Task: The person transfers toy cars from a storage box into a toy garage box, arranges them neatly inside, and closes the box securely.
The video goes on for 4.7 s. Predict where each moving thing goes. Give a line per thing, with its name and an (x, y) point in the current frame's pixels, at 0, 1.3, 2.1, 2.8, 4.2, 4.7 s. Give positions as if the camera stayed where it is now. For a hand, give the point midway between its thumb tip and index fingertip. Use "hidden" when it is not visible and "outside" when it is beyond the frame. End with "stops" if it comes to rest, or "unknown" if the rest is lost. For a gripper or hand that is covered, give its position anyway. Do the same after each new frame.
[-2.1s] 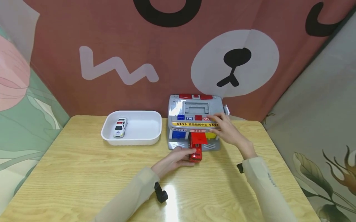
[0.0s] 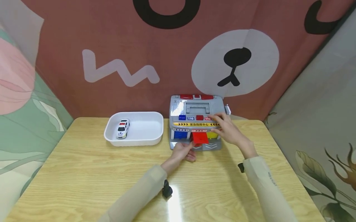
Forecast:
left hand: (196, 146) (194, 133) (195, 133) (187, 133) (182, 121) (181, 121)
right hand: (211, 123) (211, 123) (211, 123) (211, 123) (208, 124) (194, 124)

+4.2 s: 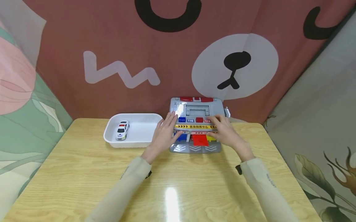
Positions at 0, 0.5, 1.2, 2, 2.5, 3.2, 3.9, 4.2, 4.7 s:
red toy garage door: (200, 140) (198, 143) (194, 139) (194, 137) (193, 138) (196, 137) stops
right hand: (207, 126) (193, 126) (194, 125) (194, 125) (192, 126) (209, 124) stops

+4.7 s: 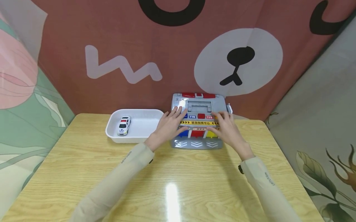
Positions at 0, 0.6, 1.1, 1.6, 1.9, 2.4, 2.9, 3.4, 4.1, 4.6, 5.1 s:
left hand: (190, 119) (190, 120) (189, 120) (188, 119) (188, 119) (180, 118) (160, 117) (143, 115) (121, 118) (126, 123) (126, 126)

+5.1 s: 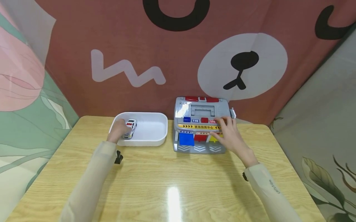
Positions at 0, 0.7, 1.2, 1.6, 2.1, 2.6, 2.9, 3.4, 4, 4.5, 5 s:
white toy police car: (130, 128) (132, 127) (132, 122) (139, 122) (153, 134) (170, 149) (177, 152) (182, 152) (184, 151) stops
left hand: (129, 128) (133, 129) (130, 125) (137, 126) (150, 138) (168, 152) (175, 155) (181, 153) (184, 149) (184, 150) (184, 152)

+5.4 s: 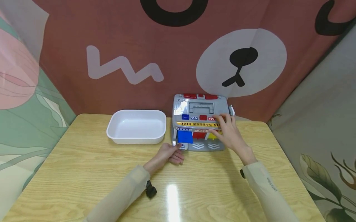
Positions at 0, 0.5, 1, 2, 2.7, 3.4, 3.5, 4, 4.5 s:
left hand: (182, 149) (180, 143) (180, 135) (181, 132) (177, 132) (172, 129) (173, 128) (190, 122) (192, 125)

